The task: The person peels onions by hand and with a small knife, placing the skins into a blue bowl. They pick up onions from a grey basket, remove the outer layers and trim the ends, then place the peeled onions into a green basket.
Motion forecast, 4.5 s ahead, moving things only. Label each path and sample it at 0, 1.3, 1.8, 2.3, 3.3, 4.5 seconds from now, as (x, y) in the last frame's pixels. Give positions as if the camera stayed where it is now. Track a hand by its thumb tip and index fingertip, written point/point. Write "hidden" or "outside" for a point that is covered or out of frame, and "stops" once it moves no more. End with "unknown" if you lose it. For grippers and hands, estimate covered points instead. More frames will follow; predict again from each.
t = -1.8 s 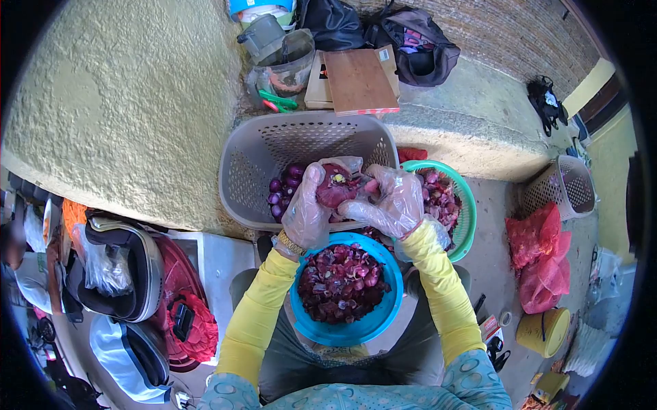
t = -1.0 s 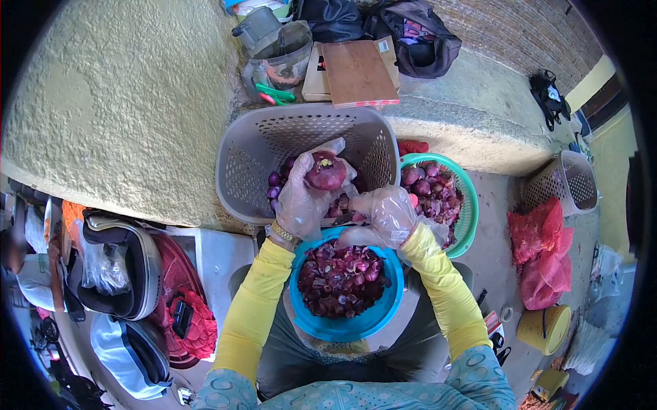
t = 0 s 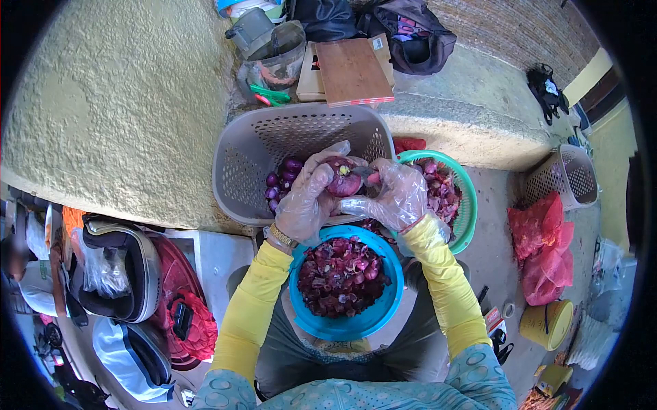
large red onion: (341, 176) (336, 187) (324, 174) (333, 184) (335, 186) (326, 173)
small knife with pink handle: (374, 179) (369, 187) (367, 192) (367, 186) (369, 186) (361, 169)
left hand: (319, 164)/(344, 149) (317, 165)/(344, 162) (303, 154)/(332, 152) (315, 164)/(338, 160) (324, 167)/(342, 162) (306, 156)/(329, 150)
right hand: (342, 207)/(377, 182) (347, 192)/(356, 199) (345, 203)/(363, 205) (342, 202)/(368, 191) (348, 197)/(358, 189) (354, 184)/(352, 170)

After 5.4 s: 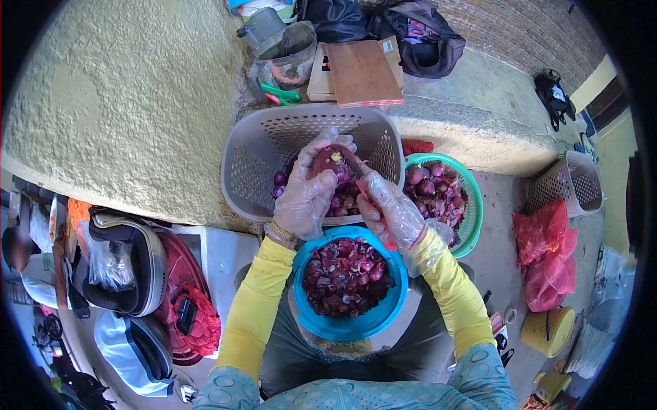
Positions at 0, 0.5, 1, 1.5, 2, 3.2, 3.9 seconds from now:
large red onion: (332, 165) (330, 168) (332, 170) (328, 169) (334, 172) (330, 183) (342, 197)
small knife with pink handle: (364, 189) (362, 192) (365, 192) (361, 195) (355, 206) (374, 179) (377, 196)
left hand: (330, 172)/(333, 135) (340, 185)/(335, 137) (340, 184)/(332, 139) (327, 171)/(324, 142) (300, 163)/(335, 146) (301, 154)/(346, 161) (326, 164)/(361, 187)
right hand: (373, 174)/(350, 165) (368, 181)/(350, 161) (369, 181)/(349, 166) (362, 185)/(345, 165) (351, 193)/(349, 155) (371, 181)/(366, 171) (351, 222)/(368, 195)

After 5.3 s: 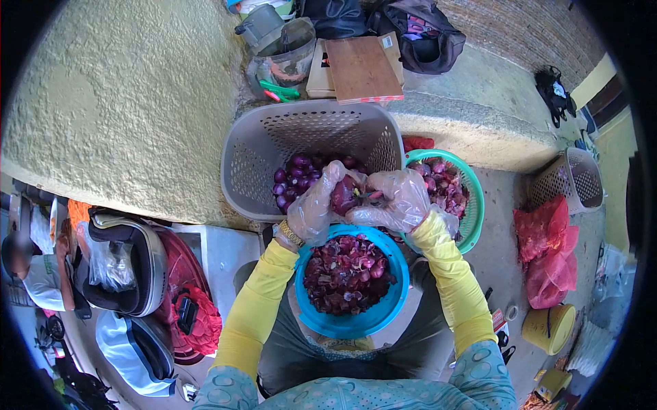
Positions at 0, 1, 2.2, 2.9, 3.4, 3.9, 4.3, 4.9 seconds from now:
large red onion: (346, 196) (345, 194) (328, 175) (344, 198) (344, 207) (339, 197) (346, 204) (340, 198)
small knife with pink handle: (376, 195) (373, 198) (371, 244) (373, 201) (373, 209) (375, 207) (371, 205) (368, 215)
left hand: (332, 162)/(364, 184) (340, 189)/(359, 182) (302, 147)/(343, 156) (337, 161)/(362, 188) (349, 175)/(363, 199) (335, 162)/(353, 175) (344, 198)/(349, 173) (341, 207)/(351, 172)
right hand: (349, 221)/(350, 173) (345, 223)/(365, 194) (345, 277)/(372, 257) (348, 226)/(356, 195) (349, 226)/(371, 213) (350, 229)/(372, 210) (347, 229)/(371, 205) (344, 231)/(364, 217)

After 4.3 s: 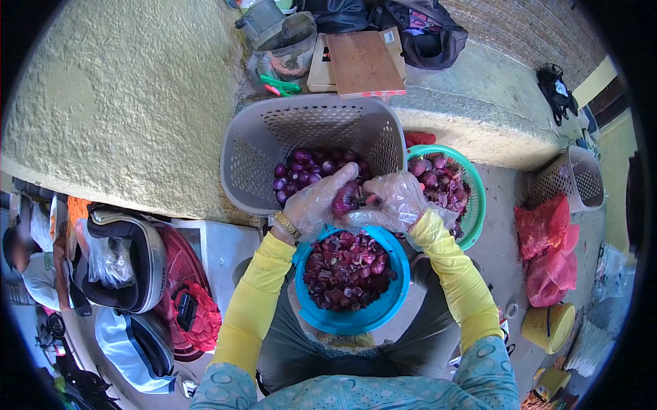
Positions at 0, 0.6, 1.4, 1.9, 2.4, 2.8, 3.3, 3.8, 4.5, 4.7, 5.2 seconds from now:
large red onion: (347, 199) (341, 192) (339, 192) (323, 172) (336, 172) stops
small knife with pink handle: (373, 200) (370, 210) (376, 213) (369, 230) (369, 234) (372, 198) (378, 182) (367, 189) (371, 186) (370, 187) (365, 199)
left hand: (345, 193)/(350, 168) (342, 202)/(352, 166) (338, 162)/(356, 177) (306, 141)/(326, 149) (321, 152)/(339, 144) (317, 145)/(343, 145) (321, 149)/(353, 146) (314, 145)/(348, 149) (308, 144)/(343, 146) stops
right hand: (349, 225)/(373, 200) (345, 226)/(366, 212) (355, 232)/(369, 210) (347, 261)/(365, 233) (348, 268)/(369, 237) (342, 213)/(367, 199) (350, 194)/(368, 175) (338, 202)/(363, 188) (341, 201)/(368, 187) (340, 199)/(366, 184) (339, 206)/(356, 194)

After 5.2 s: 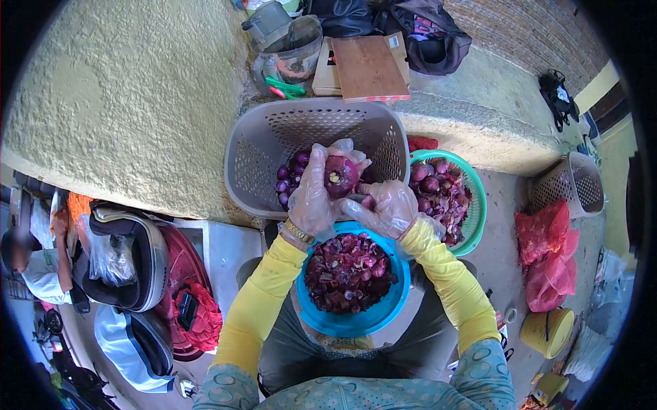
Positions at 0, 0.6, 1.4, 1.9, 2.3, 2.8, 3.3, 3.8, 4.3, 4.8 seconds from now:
small knife with pink handle: (369, 202) (371, 194) (373, 193) (374, 197) (372, 195) (375, 188) stops
left hand: (314, 147)/(347, 148) (324, 150)/(353, 155) (315, 150)/(344, 153) (331, 154)/(356, 157) (318, 147)/(342, 149) (328, 151)/(350, 151) (327, 154)/(342, 155) (328, 155)/(341, 153) (325, 156)/(339, 151) (321, 151)/(337, 150)
right hand: (343, 209)/(360, 198) (346, 198)/(359, 200) (346, 212)/(361, 189) (350, 203)/(362, 197) (344, 214)/(361, 194) (349, 202)/(366, 177) (346, 199)/(369, 188) (346, 195)/(369, 190) (347, 192)/(367, 187) (349, 191)/(375, 192)

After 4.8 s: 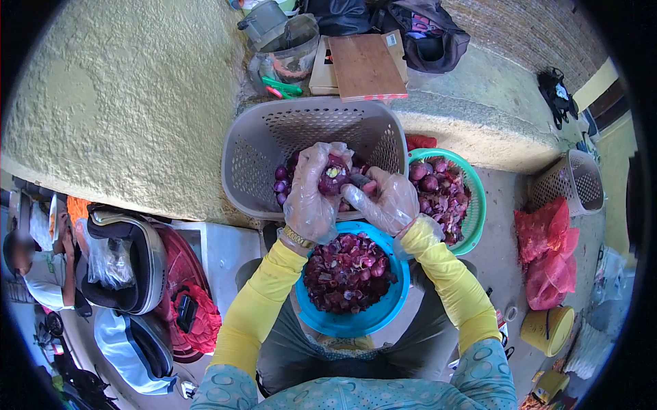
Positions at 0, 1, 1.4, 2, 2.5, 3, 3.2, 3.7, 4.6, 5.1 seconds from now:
large red onion: (333, 175) (339, 168) (346, 166) (346, 169) (345, 170) (345, 168) (344, 168) (347, 171) (334, 167) (342, 167)
small knife with pink handle: (369, 187) (371, 185) (380, 177) (376, 178) (376, 180) (376, 177) (376, 177) (375, 181) (376, 186) (372, 181)
left hand: (317, 151)/(334, 150) (324, 145)/(337, 145) (335, 146)/(344, 144) (340, 153)/(349, 150) (331, 148)/(347, 148) (343, 156)/(350, 148) (344, 155)/(351, 147) (332, 149)/(348, 148) (314, 142)/(337, 151) (324, 145)/(345, 145)
right hand: (346, 191)/(373, 192) (348, 190)/(367, 187) (351, 187)/(373, 173) (352, 182)/(375, 180) (352, 176)/(367, 190) (351, 187)/(376, 182) (349, 188)/(369, 171) (351, 179)/(364, 186) (350, 201)/(367, 183) (346, 190)/(362, 171)

